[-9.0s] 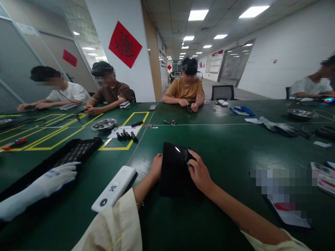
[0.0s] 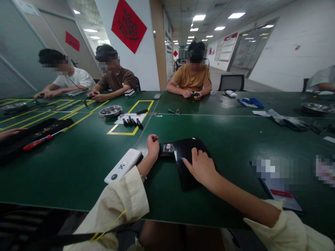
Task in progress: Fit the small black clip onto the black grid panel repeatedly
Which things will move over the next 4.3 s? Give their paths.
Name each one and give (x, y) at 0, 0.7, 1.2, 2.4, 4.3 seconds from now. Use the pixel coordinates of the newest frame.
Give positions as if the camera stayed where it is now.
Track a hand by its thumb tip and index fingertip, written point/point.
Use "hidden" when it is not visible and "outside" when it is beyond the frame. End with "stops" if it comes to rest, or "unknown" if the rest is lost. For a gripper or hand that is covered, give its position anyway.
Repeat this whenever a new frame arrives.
small black clip: (167, 149) (167, 149) (167, 149) (167, 149) (197, 142)
right hand: (185, 161)/(192, 153) (253, 133)/(252, 129) (254, 137)/(254, 134) (242, 130)/(239, 132) (197, 139)/(189, 130)

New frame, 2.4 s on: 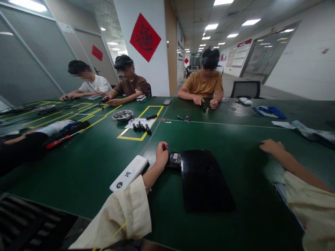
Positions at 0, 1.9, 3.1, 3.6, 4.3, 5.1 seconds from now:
small black clip: (175, 160) (208, 154) (207, 161) (207, 161) hidden hidden
right hand: (262, 144)/(258, 145) (209, 151)/(200, 141) (208, 143)/(213, 141) (213, 148)/(217, 152) (191, 149)/(192, 152) (184, 154)/(183, 152)

